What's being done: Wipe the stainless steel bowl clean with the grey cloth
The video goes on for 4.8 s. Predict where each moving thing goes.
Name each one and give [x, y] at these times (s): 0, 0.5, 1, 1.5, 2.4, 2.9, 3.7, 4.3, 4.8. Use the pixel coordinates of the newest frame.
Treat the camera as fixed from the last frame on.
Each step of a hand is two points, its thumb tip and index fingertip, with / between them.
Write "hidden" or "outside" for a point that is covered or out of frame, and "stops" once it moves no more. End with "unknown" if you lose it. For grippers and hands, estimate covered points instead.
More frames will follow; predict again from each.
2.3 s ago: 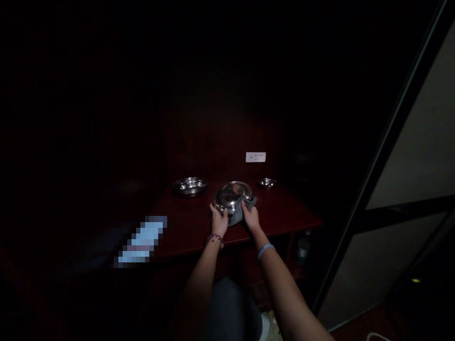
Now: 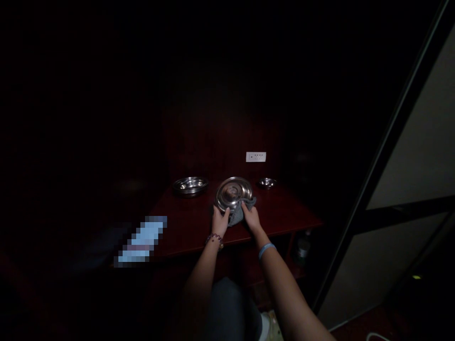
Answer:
left hand: [230, 208]/[223, 201] [228, 210]/[219, 201] [221, 204]/[219, 200] [227, 207]/[218, 200] [229, 207]/[223, 203] [222, 206]/[220, 204] [218, 204]/[219, 202] [228, 206]/[218, 198] [223, 202]/[222, 199]

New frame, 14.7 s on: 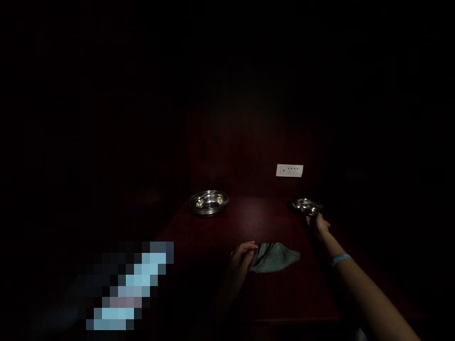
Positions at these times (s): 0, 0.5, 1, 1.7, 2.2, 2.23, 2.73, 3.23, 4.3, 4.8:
grey cloth: [273, 257] [264, 260] [265, 261] [269, 266] [290, 247] [290, 247] [296, 244] [296, 272] hidden [285, 242]
stainless steel bowl: [210, 201] [210, 200] [210, 200] [237, 199] [245, 245] [244, 248] [246, 260] [249, 261] [252, 250] [257, 231]
left hand: [250, 250]/[255, 248] [222, 207]/[220, 201] [216, 208]/[212, 208] [242, 214]/[244, 212] [250, 278]/[252, 277] [250, 281]/[252, 281] [254, 292]/[255, 294] [252, 288]/[255, 268] [233, 249]/[232, 233] [245, 238]/[241, 224]

